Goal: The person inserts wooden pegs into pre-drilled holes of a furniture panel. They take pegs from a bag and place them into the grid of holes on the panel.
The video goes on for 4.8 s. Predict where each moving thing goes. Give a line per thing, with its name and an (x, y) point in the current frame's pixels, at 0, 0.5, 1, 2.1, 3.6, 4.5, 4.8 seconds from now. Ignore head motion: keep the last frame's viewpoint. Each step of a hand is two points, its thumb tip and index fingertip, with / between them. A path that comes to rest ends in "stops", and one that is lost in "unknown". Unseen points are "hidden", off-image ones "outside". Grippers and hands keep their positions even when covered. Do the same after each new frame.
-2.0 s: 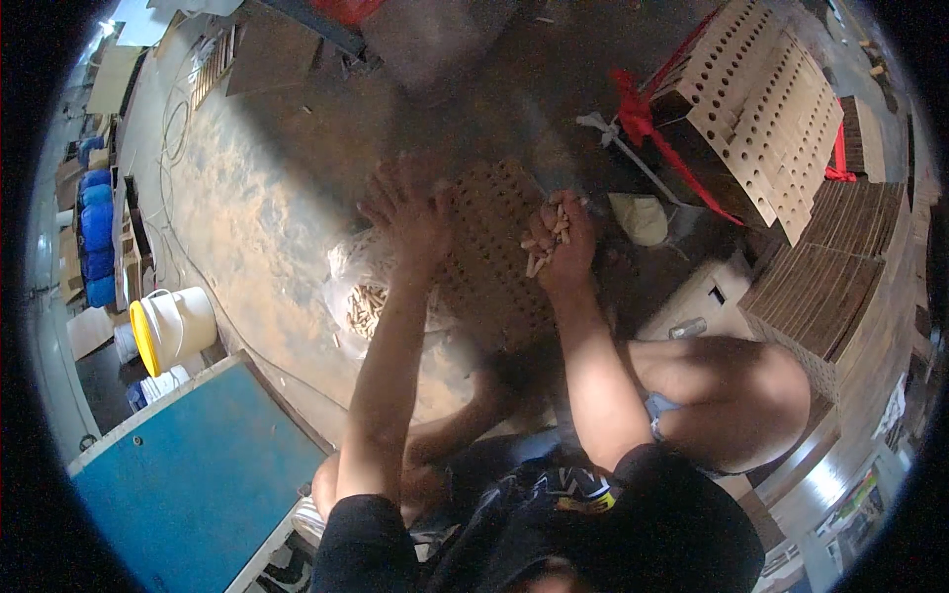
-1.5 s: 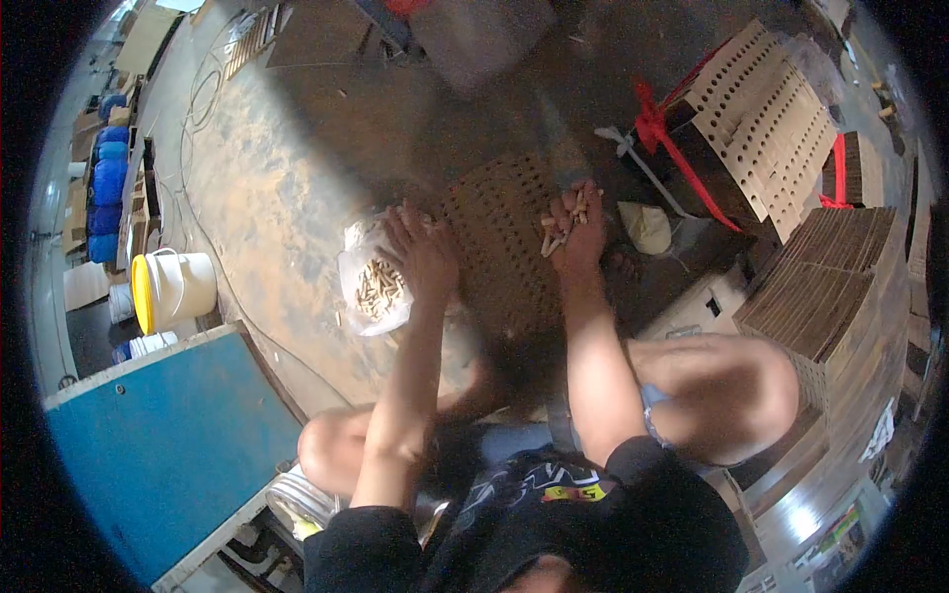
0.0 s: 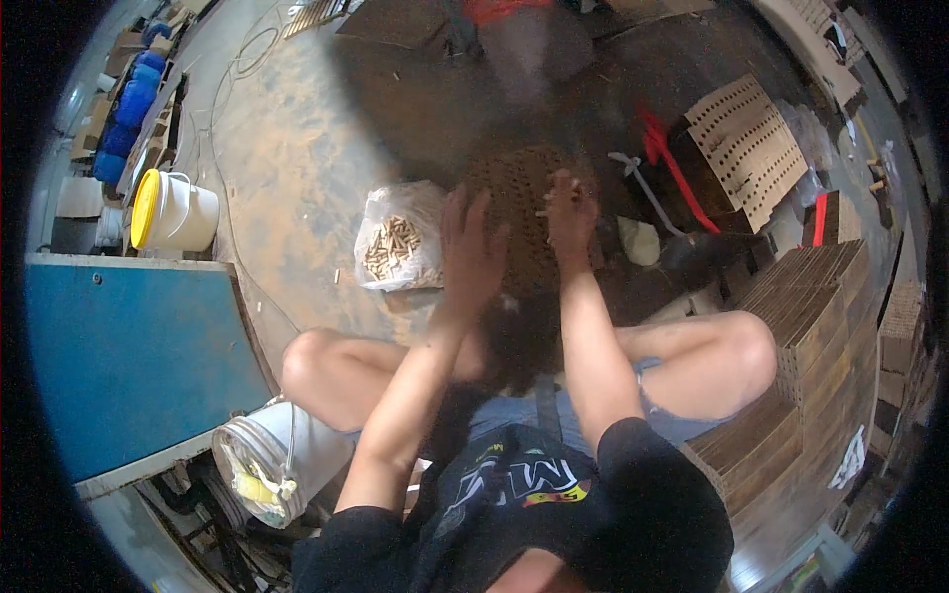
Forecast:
perforated brown panel stack: (525, 218) (525, 218) (532, 218) (530, 271) stops
handful of wooden pegs: (560, 196) (517, 203) (525, 267) stops
left hand: (497, 224)/(475, 191) (512, 228)/(508, 213) (467, 208)/(482, 202) (473, 170)/(470, 157) (642, 322)/(646, 310) (635, 306)/(632, 296) (635, 312)/(634, 300)
right hand: (577, 179)/(565, 181) (511, 201)/(517, 193) (594, 176)/(595, 175) (571, 226)/(584, 212) (531, 230)/(530, 217) (517, 206)/(518, 197) (519, 209)/(519, 201)

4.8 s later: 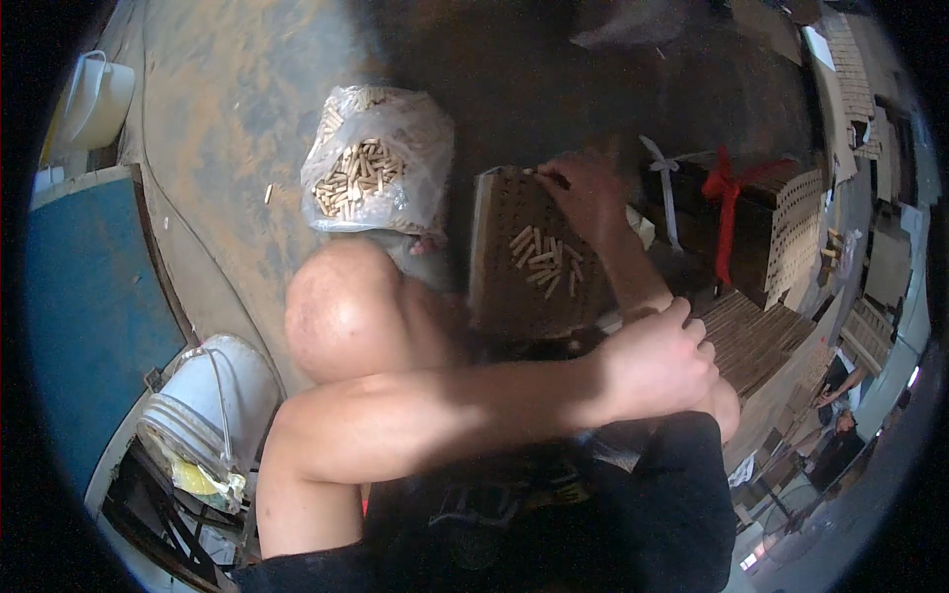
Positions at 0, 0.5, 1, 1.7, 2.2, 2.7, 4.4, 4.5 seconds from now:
wooden peg: hidden hidden hidden hidden (580, 240) (581, 178) hidden hidden
left hand: (681, 378)/(680, 363) (672, 390)/(677, 374) (675, 382)/(675, 368) (668, 387)/(673, 373) (665, 408)/(677, 391) (653, 392)/(663, 377) stops
right hand: (546, 177)/(548, 167) (518, 242)/(518, 228) (579, 191)/(576, 179) (574, 184)/(581, 179) (581, 245)/(584, 228) (595, 182)/(599, 174) (613, 194)/(616, 185) (606, 196)/(609, 185)

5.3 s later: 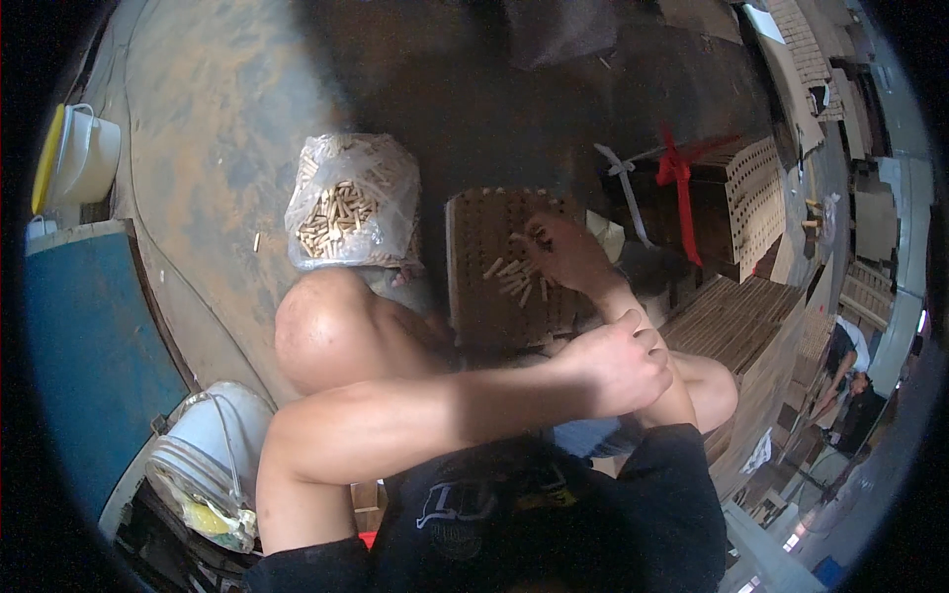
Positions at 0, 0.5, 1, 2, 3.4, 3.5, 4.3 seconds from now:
wooden peg: (522, 239) (566, 203) hidden hidden hidden hidden hidden
wooden peg: hidden hidden (546, 262) (533, 201) hidden hidden hidden
right hand: (531, 241)/(532, 225) (575, 204)/(574, 196) (549, 277)/(550, 258) (537, 203)/(538, 193) (539, 202)/(541, 192) (524, 199)/(525, 190) (489, 266)/(483, 255)

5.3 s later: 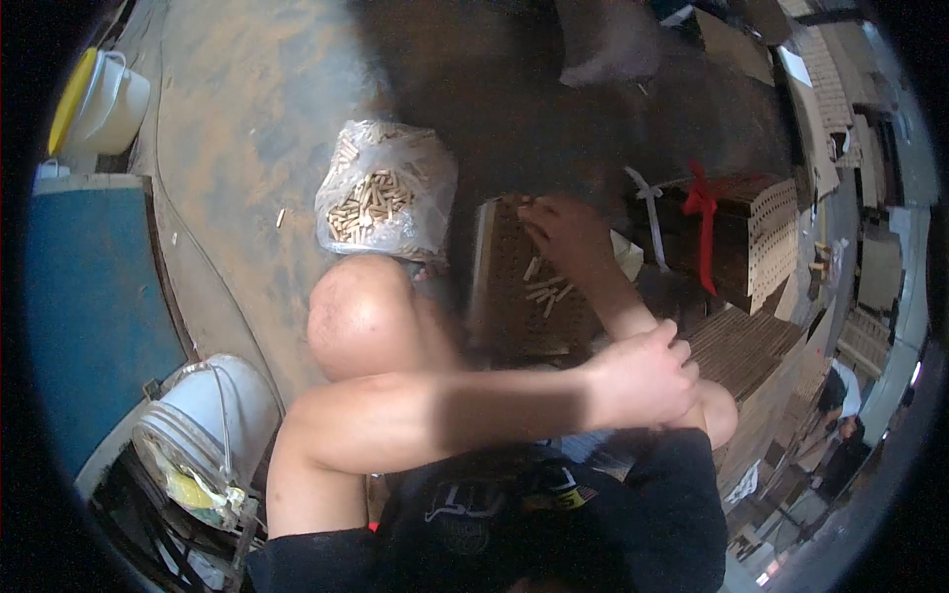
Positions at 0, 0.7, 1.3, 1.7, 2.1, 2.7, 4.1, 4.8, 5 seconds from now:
wooden peg: hidden hidden hidden (555, 231) (539, 220) hidden hidden hidden hidden
left hand: (665, 399)/(665, 383) (663, 395)/(664, 379) (667, 392)/(672, 377) (663, 395)/(665, 383) (654, 394)/(659, 376) (657, 396)/(663, 380) (660, 404)/(664, 382) (646, 416)/(650, 402) (640, 405)/(644, 391)
right hand: (530, 221)/(526, 210) (514, 207)/(516, 198) (517, 218)/(518, 207) (549, 240)/(553, 224) (546, 222)/(550, 209) (504, 218)/(505, 208) (526, 220)/(530, 208) (530, 289)/(529, 273) (549, 241)/(549, 226)

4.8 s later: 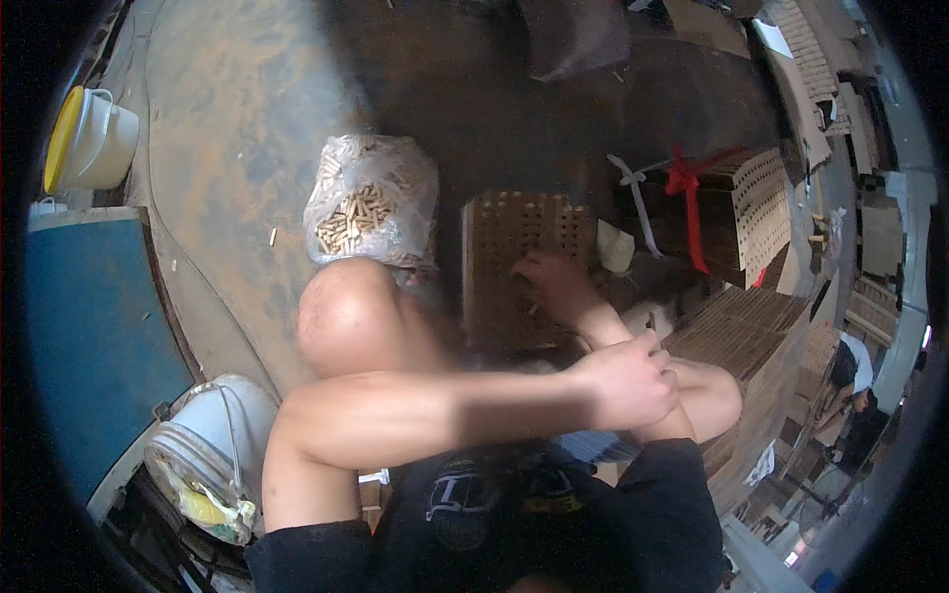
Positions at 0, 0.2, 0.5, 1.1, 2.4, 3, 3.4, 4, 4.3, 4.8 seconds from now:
wooden peg: hidden hidden hidden hidden (589, 308) (589, 308) (601, 320) (619, 248) (588, 216) (582, 219)
left hand: (642, 402)/(645, 388) (636, 391)/(639, 378) (640, 394)/(641, 381) (638, 398)/(641, 382) (636, 411)/(639, 394) (628, 399)/(634, 385) (584, 451)/(578, 446) (604, 421)/(598, 409) (620, 402)/(620, 391) (605, 406)/(607, 392)
right hand: (519, 285)/(517, 270) (533, 236)/(532, 221) (543, 220)/(540, 207) (555, 262)/(568, 250) (544, 215)/(546, 201) (574, 286)/(587, 281) (588, 314)/(600, 310) (594, 246)/(599, 243) (573, 221)/(577, 213) (560, 225)/(562, 211)

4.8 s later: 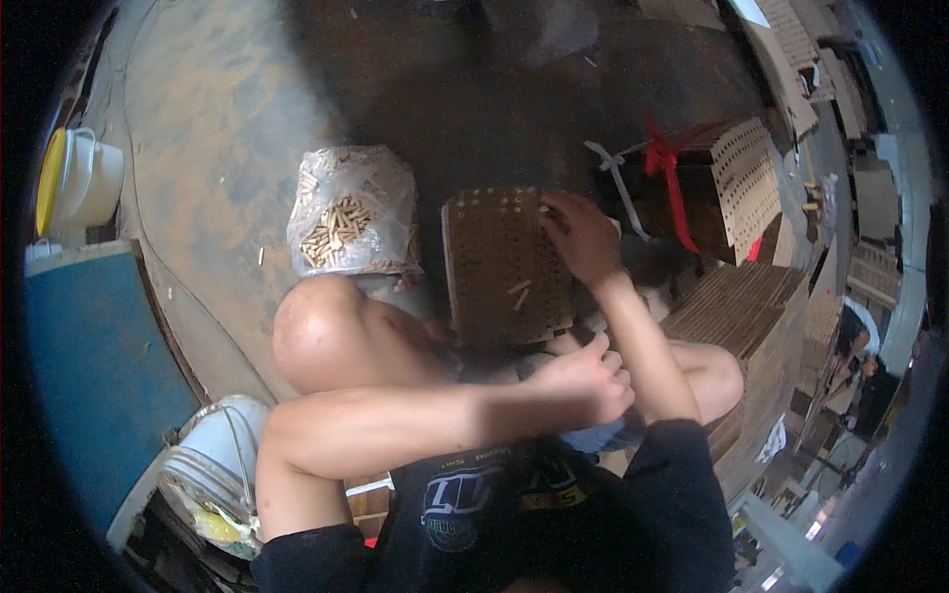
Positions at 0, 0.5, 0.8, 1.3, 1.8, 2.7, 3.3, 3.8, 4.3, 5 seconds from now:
wooden peg: (519, 286) (519, 286) (539, 219) (565, 210) hidden hidden hidden hidden hidden hidden
wooden peg: (520, 299) (520, 299) (520, 299) (520, 299) (522, 297) (569, 214) hidden hidden hidden hidden
left hand: (601, 397)/(603, 383) (606, 397)/(606, 385) (612, 394)/(617, 382) (610, 397)/(611, 385) (607, 402)/(606, 391) (607, 395)/(604, 385) (627, 356)/(649, 319) (335, 206)/(330, 195) (360, 202)/(354, 199) (372, 112)/(378, 127)
right hand: (544, 215)/(545, 202) (520, 282)/(520, 267) (542, 234)/(541, 219) (572, 212)/(569, 200) (530, 278)/(541, 271) (572, 217)/(575, 209) (547, 230)/(561, 210) (527, 249)/(549, 217) (523, 249)/(544, 220) (550, 240)/(570, 221)

